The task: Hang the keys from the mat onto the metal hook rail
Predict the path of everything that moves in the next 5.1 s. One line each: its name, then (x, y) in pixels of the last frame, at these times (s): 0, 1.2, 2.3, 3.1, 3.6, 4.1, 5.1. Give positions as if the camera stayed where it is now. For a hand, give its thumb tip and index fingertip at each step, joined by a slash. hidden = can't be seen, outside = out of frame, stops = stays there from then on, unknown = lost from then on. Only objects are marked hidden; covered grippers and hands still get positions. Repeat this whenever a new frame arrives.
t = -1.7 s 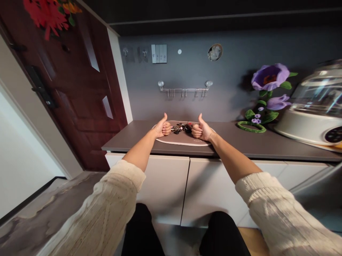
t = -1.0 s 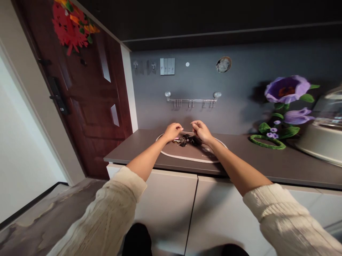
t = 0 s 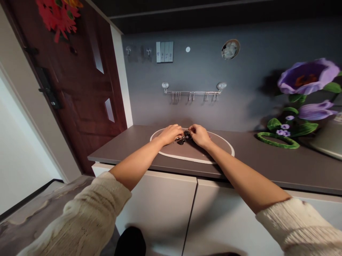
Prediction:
keys with pink loop strap: hidden (178, 132) (178, 130) (174, 112) (169, 106) (167, 108) (170, 109)
left hand: (182, 136)/(182, 138) (175, 126)/(177, 127) (176, 123)/(177, 124) (165, 119)/(166, 119) (163, 118)/(164, 120) (163, 118)/(164, 120) (176, 128)/(177, 129)
right hand: (191, 131)/(188, 130) (187, 131)/(185, 131) (183, 123)/(184, 125) (179, 105)/(179, 107) (175, 99)/(174, 100) unknown

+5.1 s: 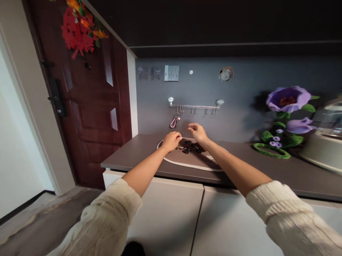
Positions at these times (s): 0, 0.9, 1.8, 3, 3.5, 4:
small bunch of silver keys: hidden hidden (184, 144) (186, 141) (188, 141) (190, 130)
left hand: (181, 138)/(182, 139) (186, 145)/(186, 147) (184, 138)/(184, 140) (185, 135)/(185, 135) (186, 135)/(186, 136) (180, 125)/(181, 129)
right hand: (189, 129)/(188, 126) (194, 141)/(190, 139) (193, 141)/(189, 139) (188, 138)/(187, 138) (191, 135)/(190, 136) (192, 127)/(192, 129)

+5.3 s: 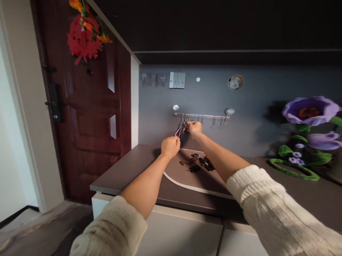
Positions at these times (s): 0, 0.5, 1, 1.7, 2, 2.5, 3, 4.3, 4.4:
black-headed key on ring: hidden hidden hidden (193, 167) (193, 167) (194, 165) (194, 153) (197, 150) (198, 151)
left hand: (178, 139)/(178, 142) (179, 140)/(178, 142) (186, 148)/(186, 148) (193, 163)/(195, 164) (193, 166)/(197, 167) (193, 164)/(193, 163) (192, 153)/(191, 152) (195, 151)/(194, 148) (196, 152)/(195, 149)
right hand: (187, 122)/(186, 124) (190, 126)/(188, 127) (197, 137)/(196, 135) (199, 158)/(197, 159) (199, 158)/(197, 159) (200, 158)/(197, 158) (198, 156)/(197, 156) (203, 147)/(199, 148) (203, 147)/(199, 148)

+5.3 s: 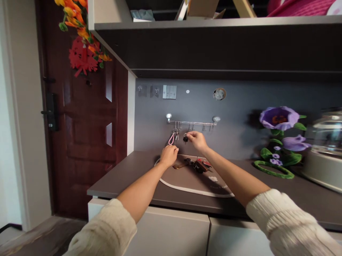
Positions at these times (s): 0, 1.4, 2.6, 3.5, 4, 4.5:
black-headed key on ring: (185, 138) (179, 134) stops
left hand: (177, 149)/(178, 152) (176, 148)/(177, 150) (183, 155)/(183, 156) (188, 162)/(189, 163) (184, 159)/(185, 160) (187, 156)/(187, 155)
right hand: (186, 135)/(186, 135) (183, 129)/(181, 129) (194, 147)/(193, 148) (195, 156)/(193, 157) (195, 158)/(192, 158) (193, 158)/(191, 158)

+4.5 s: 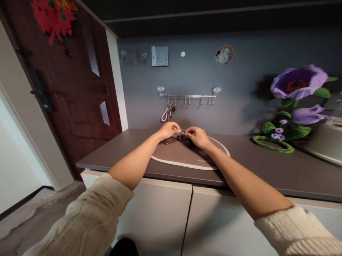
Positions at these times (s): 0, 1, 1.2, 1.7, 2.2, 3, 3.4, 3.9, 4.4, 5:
small metal key on ring: (182, 134) (184, 132) (184, 129) (184, 115) (178, 107) (178, 109) (177, 109) stops
keys with brown leather strap: (172, 141) (172, 141) (172, 141) (172, 141) (172, 141) (172, 141) (172, 141) (172, 141) (180, 137) (176, 136)
left hand: (180, 131)/(180, 131) (185, 129)/(184, 127) (183, 125)/(183, 125) (174, 118)/(176, 120) (171, 117)/(173, 118) (172, 117)/(173, 119) (176, 124)/(177, 125) (181, 135)/(181, 133) (180, 139)/(179, 141) (177, 128)/(179, 130)
right hand: (186, 133)/(185, 134) (186, 128)/(186, 130) (186, 126)/(187, 128) (186, 114)/(187, 116) (181, 102)/(180, 103) (180, 106)/(178, 106) (181, 108)/(179, 108) (187, 116)/(186, 117) (190, 128)/(188, 130) (188, 130)/(186, 131)

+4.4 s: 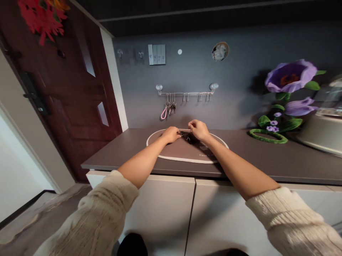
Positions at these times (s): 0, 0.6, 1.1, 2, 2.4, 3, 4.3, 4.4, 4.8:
keys with brown leather strap: (181, 134) (178, 133) (179, 128) (181, 126) (182, 128) (180, 128) (177, 105) stops
left hand: (181, 136)/(180, 138) (177, 125)/(179, 127) (176, 119)/(179, 121) (179, 120)/(180, 121) (183, 125)/(183, 126) (183, 120)/(183, 121) (176, 120)/(179, 120) stops
right hand: (189, 125)/(188, 127) (188, 127)/(186, 128) (183, 126)/(183, 124) (187, 119)/(186, 121) (189, 118)/(187, 119) (187, 120)/(186, 121) (186, 102)/(186, 101) (186, 102)/(186, 101) (186, 105)/(186, 104)

